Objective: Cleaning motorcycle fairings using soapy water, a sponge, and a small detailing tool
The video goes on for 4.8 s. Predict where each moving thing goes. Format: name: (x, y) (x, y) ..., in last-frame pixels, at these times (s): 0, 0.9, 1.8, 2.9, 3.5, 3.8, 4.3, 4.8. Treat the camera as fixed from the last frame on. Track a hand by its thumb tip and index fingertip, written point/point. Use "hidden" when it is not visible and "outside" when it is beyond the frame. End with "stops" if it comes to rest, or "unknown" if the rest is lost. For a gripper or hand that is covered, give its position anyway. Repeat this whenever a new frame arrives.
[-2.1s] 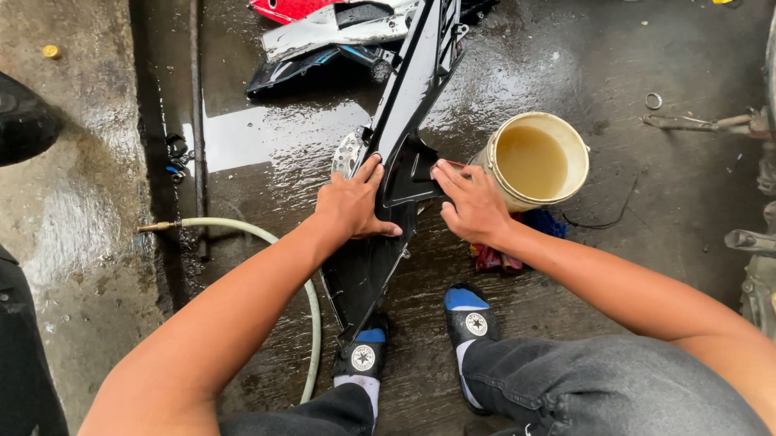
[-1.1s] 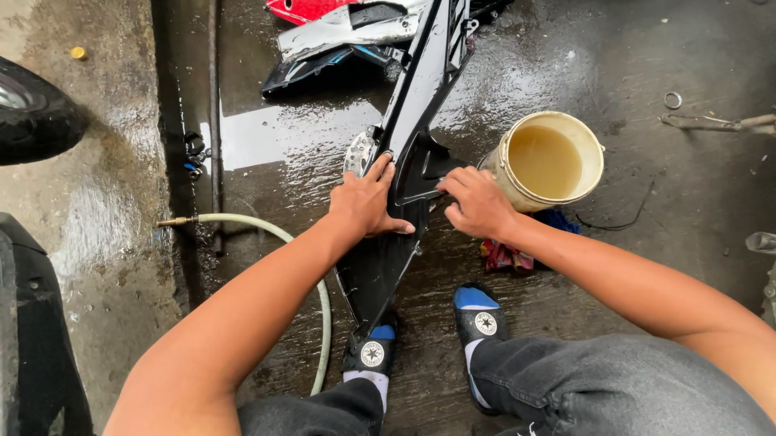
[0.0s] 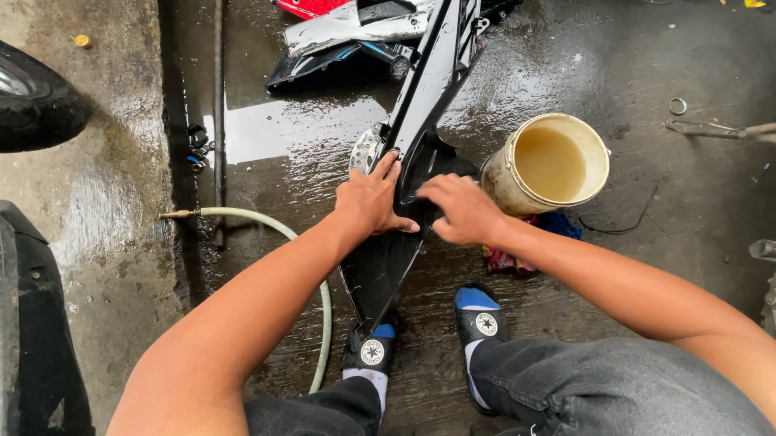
small thin scrubbing pad: hidden hidden (421, 156) hidden (440, 167) (466, 169) (442, 178) hidden
right hand: (443, 218)/(421, 196) (439, 228)/(405, 202) (439, 184)/(423, 154) (446, 211)/(430, 192) (457, 204)/(443, 167) (476, 201)/(469, 164) (462, 215)/(444, 177) (448, 191)/(434, 154)

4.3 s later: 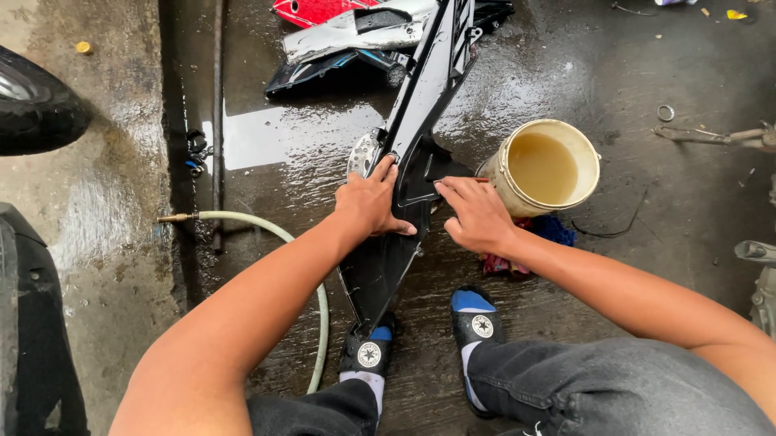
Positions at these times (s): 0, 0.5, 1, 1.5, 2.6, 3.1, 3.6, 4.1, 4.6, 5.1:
right hand: (455, 220)/(438, 183) (443, 197)/(429, 160) (447, 199)/(430, 164) (465, 202)/(450, 170) (486, 202)/(469, 181) (490, 202)/(471, 182) (476, 201)/(458, 178) (476, 204)/(461, 176) (465, 211)/(444, 186) (473, 202)/(455, 174)

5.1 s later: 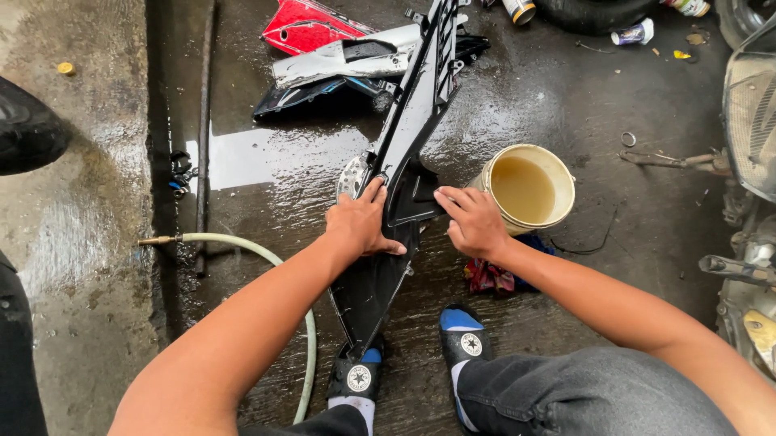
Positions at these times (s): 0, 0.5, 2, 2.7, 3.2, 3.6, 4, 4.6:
right hand: (452, 219)/(434, 193) (458, 216)/(445, 188) (470, 222)/(454, 190) (455, 219)/(441, 184) (448, 228)/(432, 195) (454, 227)/(435, 205) (461, 226)/(446, 204) (445, 231)/(425, 205)

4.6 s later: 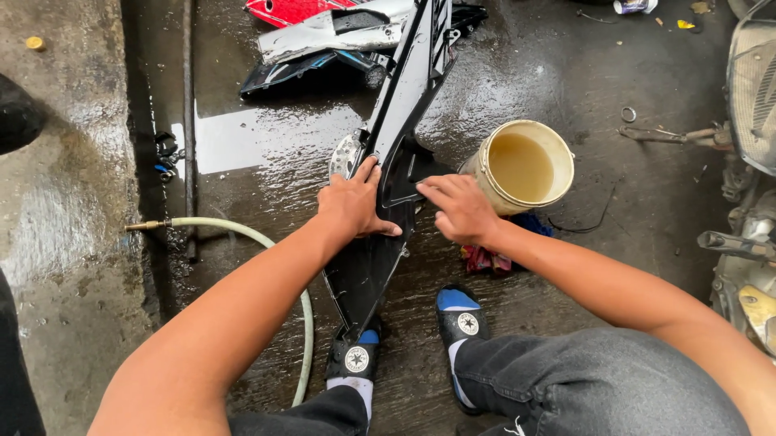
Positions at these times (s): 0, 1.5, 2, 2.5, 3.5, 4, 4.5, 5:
small thin scrubbing pad: hidden hidden hidden hidden hidden hidden (529, 181) (501, 170)
left hand: (397, 232)/(374, 169) (391, 229)/(369, 168) (390, 230)/(368, 169) (391, 231)/(368, 167) (394, 233)/(370, 169) (393, 231)/(370, 168) (389, 234)/(368, 169) (400, 235)/(400, 180)
right hand: (440, 211)/(419, 185) (406, 201)/(385, 161) (405, 194)/(389, 156) (411, 191)/(400, 159) (444, 195)/(437, 164) (463, 164)/(447, 152) (513, 157)/(503, 162) (480, 138)/(457, 148)

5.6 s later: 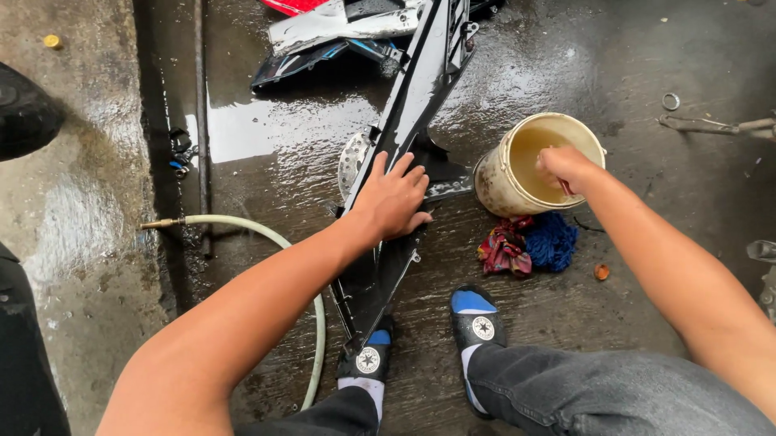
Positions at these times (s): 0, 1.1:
left hand: (428, 217)/(422, 176) (376, 168)/(366, 152)
right hand: (542, 160)/(537, 166) (444, 146)/(445, 139)

